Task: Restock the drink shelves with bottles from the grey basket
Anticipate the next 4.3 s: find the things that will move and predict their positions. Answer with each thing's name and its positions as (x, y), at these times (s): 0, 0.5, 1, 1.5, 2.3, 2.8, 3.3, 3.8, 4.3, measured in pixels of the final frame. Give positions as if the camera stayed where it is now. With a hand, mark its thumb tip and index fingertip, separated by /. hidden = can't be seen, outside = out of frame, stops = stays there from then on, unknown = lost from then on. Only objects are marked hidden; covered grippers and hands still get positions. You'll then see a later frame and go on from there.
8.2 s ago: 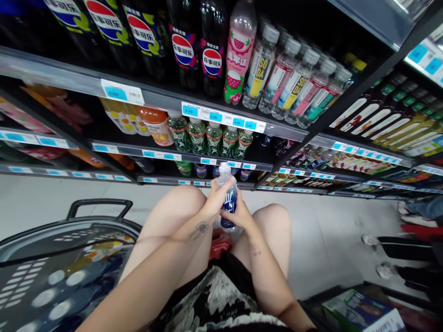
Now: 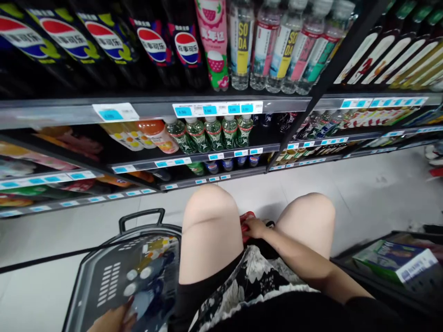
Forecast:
clear bottle with blue label and white cap: hidden hidden (304, 218) (267, 207) (272, 213) stops
right hand: (244, 236)/(242, 228) (238, 220)/(236, 213) unknown

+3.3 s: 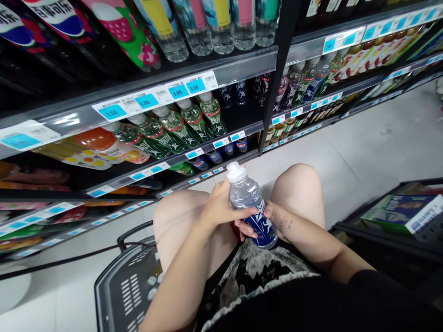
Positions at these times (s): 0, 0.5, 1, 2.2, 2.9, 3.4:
right hand: (266, 214)/(250, 222) (265, 215)/(245, 227) (265, 215)/(246, 227) (266, 215)/(241, 227) (265, 215)/(244, 226) (265, 215)/(246, 227)

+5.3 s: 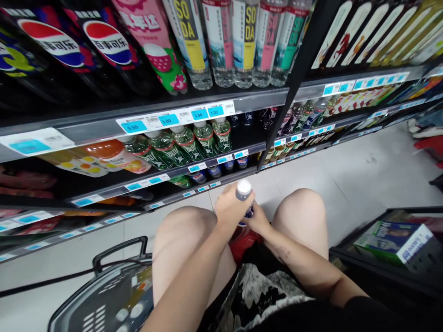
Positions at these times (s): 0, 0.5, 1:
clear bottle with blue label and white cap: (245, 203) (264, 192) (254, 139)
left hand: (252, 191)/(242, 189) (262, 191)/(247, 175) (263, 190)/(250, 178)
right hand: (236, 218)/(241, 201) (255, 198)/(258, 200) (247, 143)/(254, 142)

